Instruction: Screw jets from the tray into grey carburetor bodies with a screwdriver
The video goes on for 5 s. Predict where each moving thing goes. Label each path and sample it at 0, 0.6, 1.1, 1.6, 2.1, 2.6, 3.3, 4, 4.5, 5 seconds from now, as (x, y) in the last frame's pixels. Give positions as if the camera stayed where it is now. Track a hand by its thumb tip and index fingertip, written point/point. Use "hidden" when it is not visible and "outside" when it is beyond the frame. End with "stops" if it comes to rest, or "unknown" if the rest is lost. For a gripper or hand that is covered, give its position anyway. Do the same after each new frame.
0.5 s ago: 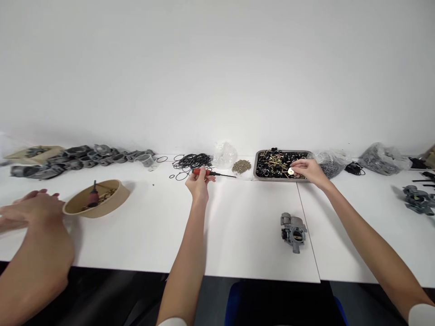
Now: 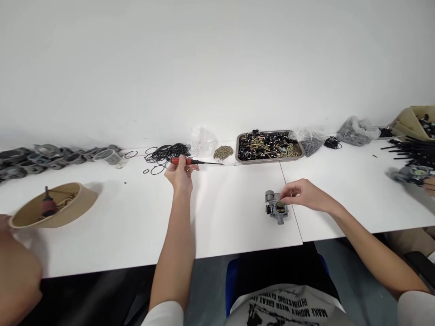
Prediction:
red-handled screwdriver: (192, 162) (192, 163) (193, 161) (192, 162) (192, 162) (193, 162) (235, 167) (240, 170) stops
left hand: (184, 153)/(184, 159) (185, 153)/(185, 159) (184, 154)/(184, 159) (184, 154)/(184, 158) (185, 153)/(184, 159) (185, 153)/(185, 159) (226, 158)/(228, 161) (234, 160)/(234, 166) (235, 161)/(235, 166) (237, 162)/(237, 164)
right hand: (280, 200)/(279, 201) (281, 201)/(276, 205) (286, 209)/(284, 214) (279, 205)/(279, 213) (280, 207)/(275, 206) (278, 208)/(272, 203) (267, 186)/(266, 180) (268, 184)/(268, 185) stops

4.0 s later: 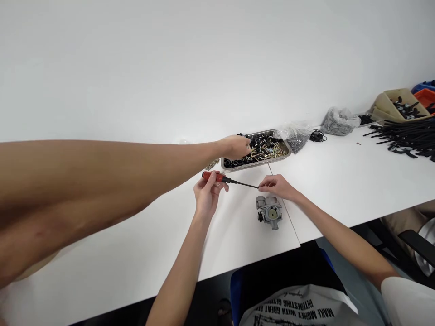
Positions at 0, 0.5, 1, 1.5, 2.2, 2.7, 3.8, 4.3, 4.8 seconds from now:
red-handled screwdriver: (226, 179) (227, 179) (227, 179) (229, 192) (249, 195) (275, 194) (279, 200) (278, 195) (280, 198)
grey carburetor body: (269, 212) (269, 212) (269, 212) (268, 212) (267, 213) (270, 213) (277, 229) stops
small round brass plate: (273, 214) (273, 214) (273, 214) (271, 213) (271, 213) (273, 212) (279, 228) stops
left hand: (217, 171)/(219, 176) (218, 172)/(220, 176) (219, 173)/(222, 174) (219, 182)/(223, 181) (249, 189)/(249, 187) (283, 200)/(292, 183) (288, 196)/(279, 168) (293, 200)/(283, 170) (292, 195)/(275, 174)
right hand: (258, 189)/(259, 190) (259, 187)/(260, 187) (259, 189)/(261, 189) (270, 228)/(253, 219) (270, 226)/(257, 221) (270, 225)/(258, 219) (273, 190)/(270, 192) (265, 187)/(276, 188) (267, 182)/(275, 181)

